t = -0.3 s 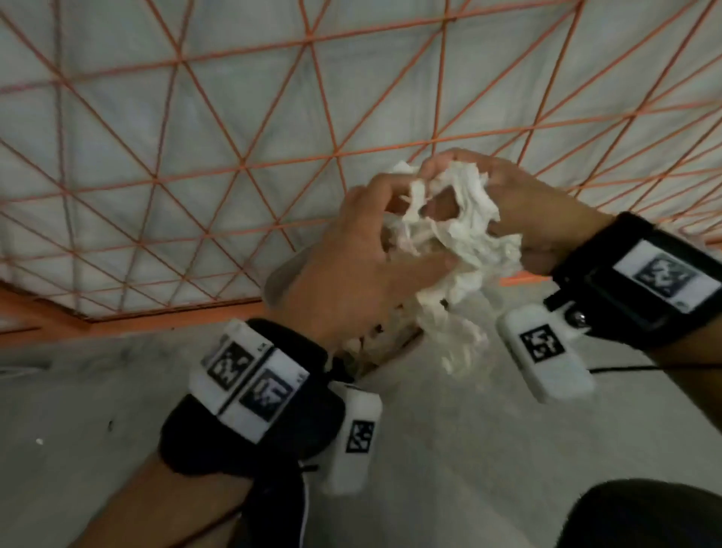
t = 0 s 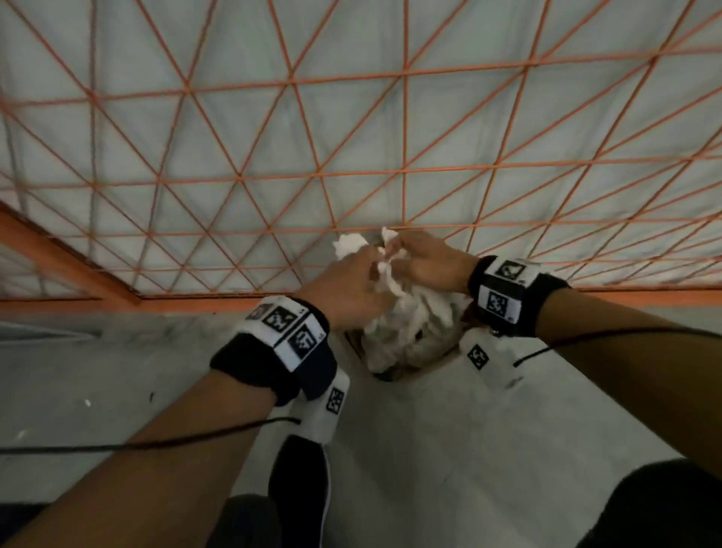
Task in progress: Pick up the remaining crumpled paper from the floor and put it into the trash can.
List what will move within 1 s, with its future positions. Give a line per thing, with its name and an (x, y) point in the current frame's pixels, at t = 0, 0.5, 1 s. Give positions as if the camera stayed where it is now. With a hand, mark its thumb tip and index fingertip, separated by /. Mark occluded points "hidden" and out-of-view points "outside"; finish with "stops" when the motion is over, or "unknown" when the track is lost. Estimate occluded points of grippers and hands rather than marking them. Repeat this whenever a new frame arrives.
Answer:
bunch of crumpled white paper: (400, 299) (406, 317) (416, 330)
left hand: (403, 298)/(394, 264) (402, 332)/(397, 326) (398, 363)/(390, 357)
right hand: (375, 262)/(380, 261) (431, 349)/(420, 330) (426, 339)/(416, 319)

